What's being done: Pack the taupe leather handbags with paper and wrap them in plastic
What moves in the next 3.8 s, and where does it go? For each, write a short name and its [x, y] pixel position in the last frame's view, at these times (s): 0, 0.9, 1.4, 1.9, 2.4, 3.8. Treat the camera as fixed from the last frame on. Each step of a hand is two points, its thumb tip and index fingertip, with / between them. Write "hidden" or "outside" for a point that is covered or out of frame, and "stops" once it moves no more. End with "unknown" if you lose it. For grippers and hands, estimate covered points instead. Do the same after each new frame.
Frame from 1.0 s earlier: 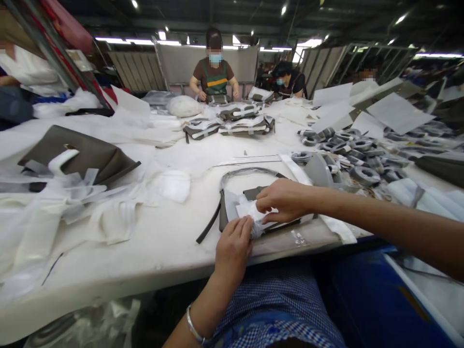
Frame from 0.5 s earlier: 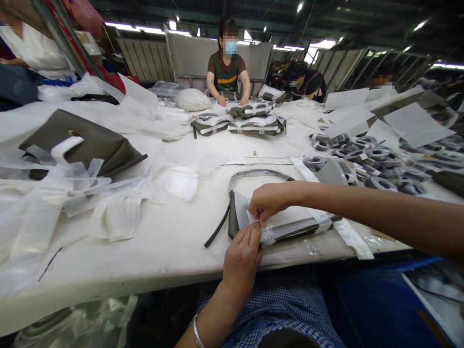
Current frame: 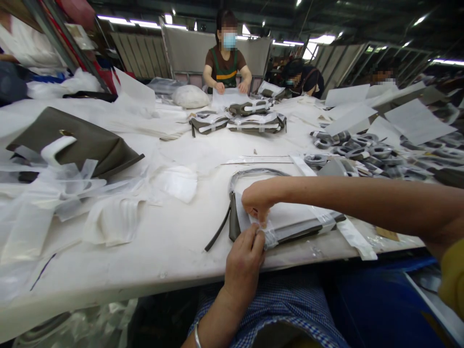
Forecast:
strip of clear tape: [262, 226] [257, 210] [262, 211] [260, 213] [264, 220] [261, 227]
left hand: [258, 245]/[264, 234] [262, 248]/[269, 234] [264, 247]/[270, 235] [263, 247]/[271, 234] [263, 248]/[271, 236] [263, 257]/[274, 248]
right hand: [265, 227]/[262, 220] [248, 191]/[248, 189] [261, 194]/[256, 195] [257, 200]/[259, 199] [260, 191]/[258, 192] [259, 216]/[247, 210]

